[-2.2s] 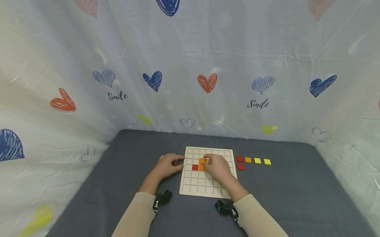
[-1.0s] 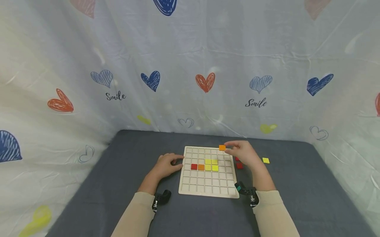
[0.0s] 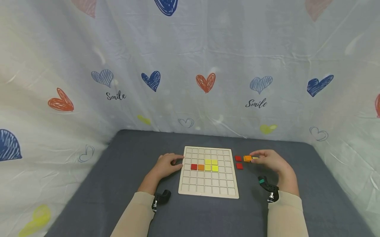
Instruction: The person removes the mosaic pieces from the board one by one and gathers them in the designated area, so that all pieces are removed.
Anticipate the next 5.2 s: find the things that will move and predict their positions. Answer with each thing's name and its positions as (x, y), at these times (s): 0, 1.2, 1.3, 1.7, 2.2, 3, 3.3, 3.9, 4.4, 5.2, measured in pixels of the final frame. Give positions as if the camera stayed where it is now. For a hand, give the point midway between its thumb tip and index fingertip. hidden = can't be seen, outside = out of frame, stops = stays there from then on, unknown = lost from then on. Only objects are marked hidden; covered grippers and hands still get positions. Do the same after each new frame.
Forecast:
orange square tile: (248, 158) (248, 166) stops
yellow square tile: (208, 162) (208, 162) (208, 162) (208, 162) (208, 162) (208, 161) (208, 161) (208, 156) (221, 148) (248, 147)
right hand: (249, 158) (246, 155) (244, 153) (234, 151) (220, 155) (207, 162) (206, 161) (208, 156) (221, 149) (250, 148)

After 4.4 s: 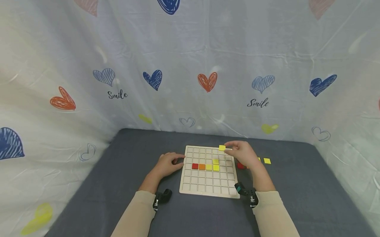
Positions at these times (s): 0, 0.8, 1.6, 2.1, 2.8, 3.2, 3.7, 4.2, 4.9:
yellow square tile: (222, 147) (250, 147) (259, 167) stops
right hand: (223, 148) (251, 147) (261, 166) (261, 162) (245, 149) (237, 150) (225, 154) (216, 160) (216, 161)

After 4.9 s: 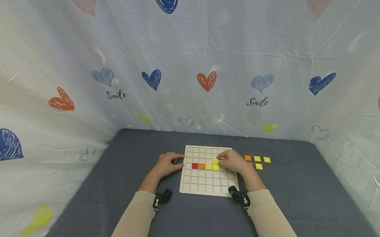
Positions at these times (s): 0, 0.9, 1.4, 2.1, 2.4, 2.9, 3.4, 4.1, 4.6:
yellow square tile: (216, 161) (216, 161) (219, 155) (240, 149) (249, 149) (263, 154) (269, 166) stops
right hand: (216, 161) (216, 161) (220, 156) (241, 150) (250, 150) (265, 155) (271, 167) (265, 157) (244, 149)

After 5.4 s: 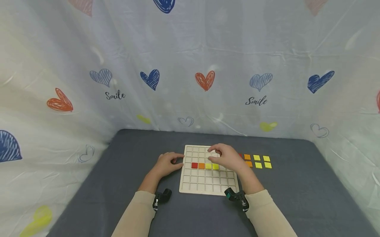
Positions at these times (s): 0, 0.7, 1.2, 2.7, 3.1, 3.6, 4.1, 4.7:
red square tile: (195, 165) (195, 165) (194, 165) (225, 156) (237, 159) (242, 170) stops
right hand: (207, 156) (196, 166) (195, 164) (226, 158) (239, 161) (244, 171) (243, 172) (231, 160)

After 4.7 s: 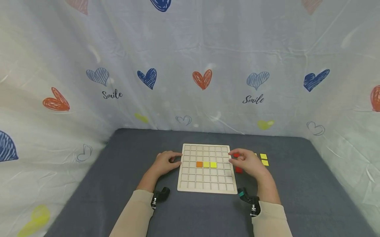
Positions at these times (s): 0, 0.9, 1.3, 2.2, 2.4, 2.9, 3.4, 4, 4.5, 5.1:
orange square tile: (200, 165) (200, 165) (200, 165) (199, 163) (200, 163) (210, 154) (226, 149) (243, 152) (251, 162) (248, 170)
right hand: (228, 158) (204, 160) (198, 165) (200, 164) (201, 163) (210, 155) (226, 149) (244, 153) (253, 163) (250, 170)

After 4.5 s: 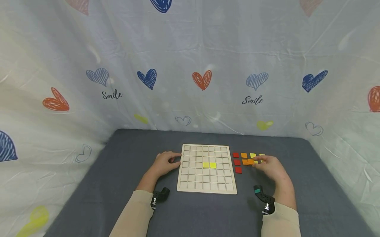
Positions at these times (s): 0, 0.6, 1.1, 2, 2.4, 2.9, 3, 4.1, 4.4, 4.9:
orange square tile: (251, 162) (248, 170) stops
yellow square tile: (206, 165) (206, 165) (206, 165) (206, 165) (206, 165) (206, 165) (206, 165) (209, 157) (215, 153) (229, 150)
right hand: (253, 163) (249, 170) (249, 160) (221, 153) (209, 160) (206, 165) (206, 165) (209, 158) (216, 153) (229, 150)

